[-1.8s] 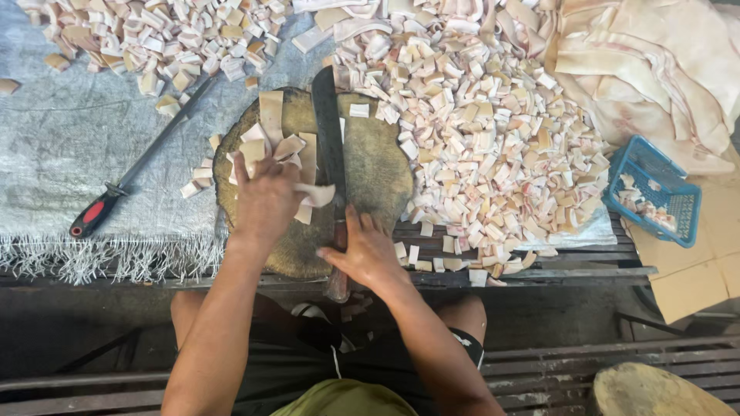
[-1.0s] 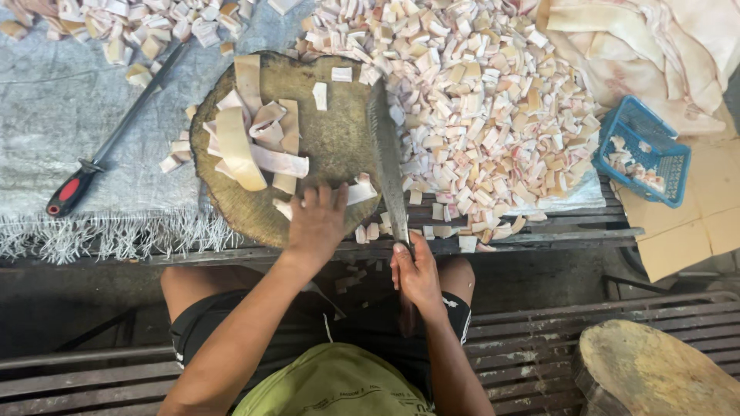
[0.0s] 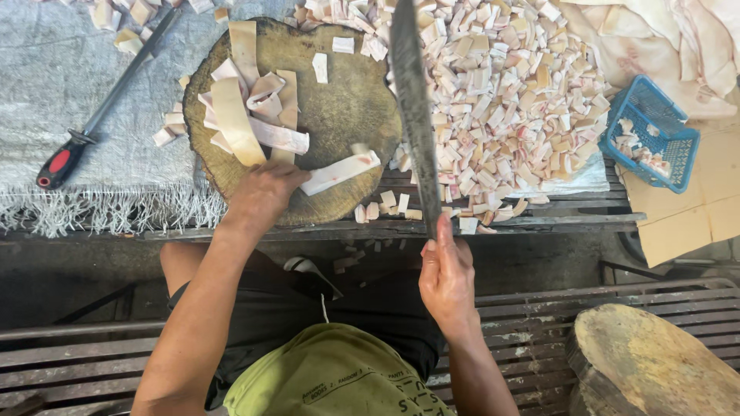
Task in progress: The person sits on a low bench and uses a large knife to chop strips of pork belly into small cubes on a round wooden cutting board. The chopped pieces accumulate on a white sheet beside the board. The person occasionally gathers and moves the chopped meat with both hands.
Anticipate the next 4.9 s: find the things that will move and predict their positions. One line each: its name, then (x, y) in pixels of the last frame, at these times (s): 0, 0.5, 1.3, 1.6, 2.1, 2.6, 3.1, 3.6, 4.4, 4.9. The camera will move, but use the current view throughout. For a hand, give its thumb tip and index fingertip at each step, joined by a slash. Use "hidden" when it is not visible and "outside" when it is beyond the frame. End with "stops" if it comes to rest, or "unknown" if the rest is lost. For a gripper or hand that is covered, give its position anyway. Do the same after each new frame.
large long-bladed knife: (421, 144) (385, 175) (422, 145) (381, 173) (388, 166) (404, 157) (414, 143) (381, 169) (415, 168) (410, 156)
white pork strip: (335, 174) (346, 164) (339, 169) (339, 171) (341, 171) (349, 172) (349, 172) hidden hidden hidden
pinkish pork strip: (279, 138) (279, 138) (279, 138) (279, 138) (279, 138) (279, 138) (279, 138) (285, 139) (315, 100) (336, 163)
left hand: (283, 188)/(305, 176) (344, 178)/(353, 161) (297, 189)/(314, 171) (300, 185)/(317, 168) (310, 186)/(327, 171) (325, 182)/(339, 169) (328, 183)/(340, 171) (288, 159)/(291, 122) (295, 80)/(279, 67) (326, 186)/(301, 159)
right hand: (435, 246)/(448, 214) (406, 253)/(410, 222) (432, 240)/(444, 206) (407, 244)/(409, 206) (416, 240)/(415, 215) (426, 246)/(430, 216) (431, 250)/(441, 220) (410, 257)/(416, 223) (427, 236)/(432, 206) (425, 239)/(432, 207)

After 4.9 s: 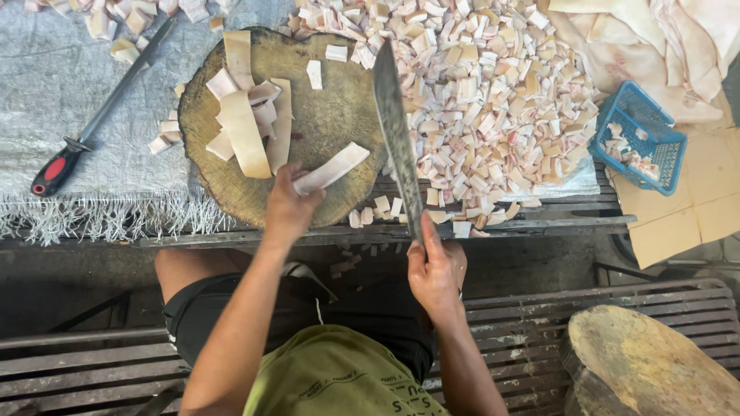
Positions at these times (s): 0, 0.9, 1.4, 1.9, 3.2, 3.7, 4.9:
large long-bladed knife: (404, 162) (439, 136) (391, 158) (363, 188) (351, 205) (410, 184) (443, 131)
pinkish pork strip: (331, 169) (344, 181) (341, 184) (339, 184) hidden hidden hidden
wide tan pork strip: (244, 134) (244, 134) (244, 134) (244, 134) (232, 126) (243, 138) (332, 185)
left hand: (321, 192)/(297, 164) (326, 202)/(328, 176) (310, 204)/(308, 182) (319, 201)/(317, 184) (270, 165)/(253, 139) (235, 151)/(242, 126) (311, 206)/(309, 184)
right hand: (420, 243)/(426, 211) (431, 250)/(450, 225) (406, 258)/(418, 225) (393, 265)/(393, 229) (392, 281)/(392, 243) (426, 250)/(430, 219) (435, 253)/(456, 225)

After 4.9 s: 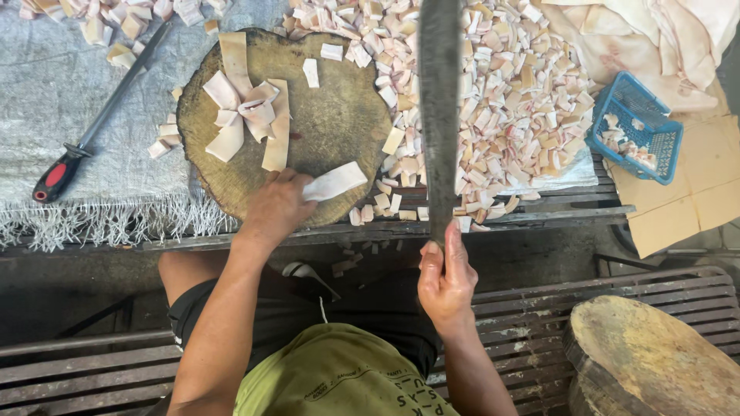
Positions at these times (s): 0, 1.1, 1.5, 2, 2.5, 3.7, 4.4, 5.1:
large long-bladed knife: (441, 127) (365, 184) (433, 129) (378, 165) (359, 189) (396, 172) (394, 179) (385, 179)
wide tan pork strip: (332, 183) (345, 180) (348, 178) (341, 180) (335, 184) hidden hidden hidden
narrow tan pork strip: (276, 126) (276, 126) (276, 126) (276, 126) (276, 126) (280, 123) (330, 182) (334, 185)
left hand: (311, 206)/(308, 184) (332, 198)/(329, 177) (340, 196)/(335, 174) (336, 199)/(331, 175) (329, 200)/(324, 179) (292, 164)/(272, 145) (301, 215)/(316, 196) (327, 195)/(333, 158)
right hand: (436, 248)/(456, 220) (393, 257)/(394, 219) (435, 254)/(455, 228) (407, 255)/(411, 216) (390, 260)/(389, 223) (414, 247)/(421, 214) (411, 258)/(418, 224) (404, 252)/(409, 219)

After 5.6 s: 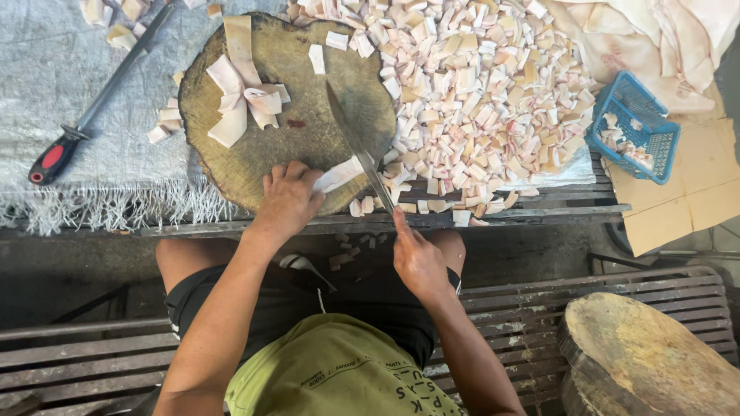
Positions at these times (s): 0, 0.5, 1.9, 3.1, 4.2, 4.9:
large long-bladed knife: (369, 170) (367, 174) (366, 162) (332, 203) (394, 175) (407, 170)
pale pink pork strip: (230, 103) (230, 103) (230, 103) (231, 102) (325, 169) (354, 156)
left hand: (320, 198)/(319, 176) (320, 201)/(317, 170) (325, 195)/(321, 174) (245, 147)/(222, 116) (311, 210)/(320, 180) (354, 148)/(351, 147)
right hand: (400, 241)/(399, 206) (396, 247)/(398, 211) (397, 249)/(399, 214) (386, 276)/(381, 240) (410, 250)/(418, 219) (415, 250)/(425, 216)

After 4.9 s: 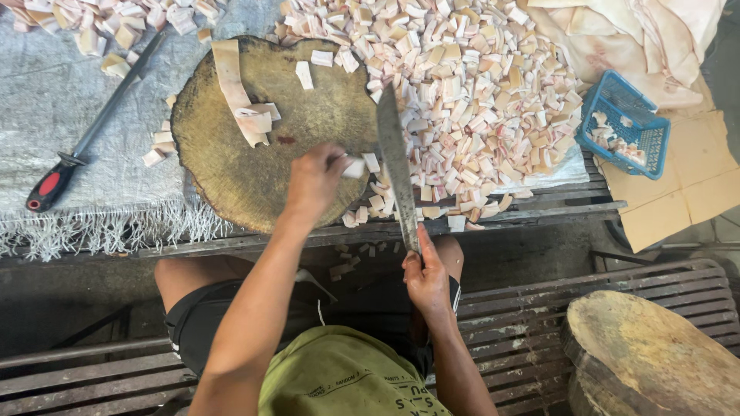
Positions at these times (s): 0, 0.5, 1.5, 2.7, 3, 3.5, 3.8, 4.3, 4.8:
large long-bladed knife: (400, 179) (396, 173) (359, 186) (357, 177) (388, 141) (391, 144) (343, 193) (364, 190) (385, 180)
pale pink pork strip: (346, 168) (345, 178) (315, 197) (329, 193) (331, 192) (330, 194) (329, 196) hidden hidden
left hand: (347, 160)/(344, 159) (346, 194)/(347, 163) (292, 221)/(288, 200) (321, 214)/(316, 197) (326, 208)/(317, 195) (333, 213)/(318, 192) (328, 222)/(324, 197) (260, 151)/(255, 118) (273, 135)/(273, 120)
right hand: (412, 258)/(420, 223) (408, 251)/(419, 220) (392, 259)/(392, 224) (386, 260)/(389, 224) (410, 258)/(421, 230) (410, 263)/(422, 233) (382, 270)/(378, 234) (402, 259)/(403, 222) (406, 251)/(412, 220)

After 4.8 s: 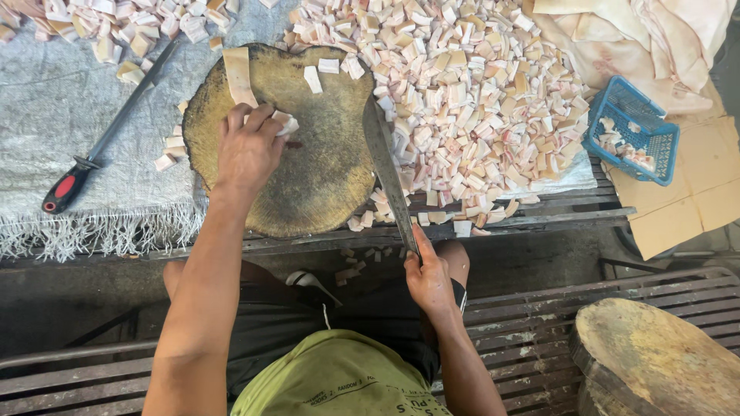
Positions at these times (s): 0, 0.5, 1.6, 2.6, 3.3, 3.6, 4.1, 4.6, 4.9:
large long-bladed knife: (391, 185) (397, 186) (423, 143) (418, 149) (358, 205) (370, 184) (426, 161) (404, 178) (401, 171)
short curled pork strip: (279, 122) (315, 167) (336, 190) (339, 190) (338, 193) hidden hidden hidden hidden
long tan pork strip: (240, 88) (240, 88) (240, 88) (240, 88) (240, 88) (240, 88) (244, 95) (325, 158) (333, 185)
left hand: (281, 140)/(281, 126) (340, 184)/(332, 164) (320, 205)/(316, 193) (306, 202)/(322, 193) (320, 201)/(327, 194) (278, 175)/(284, 166) (279, 123)/(229, 104) (298, 191)/(316, 175) (293, 222)/(319, 201)
right hand: (412, 255)/(417, 225) (411, 264)/(418, 231) (432, 254)/(444, 228) (430, 259)/(442, 228) (389, 279)/(391, 243) (399, 277)/(408, 241) (431, 230)/(446, 199) (419, 254)/(431, 222) (416, 260)/(426, 225)

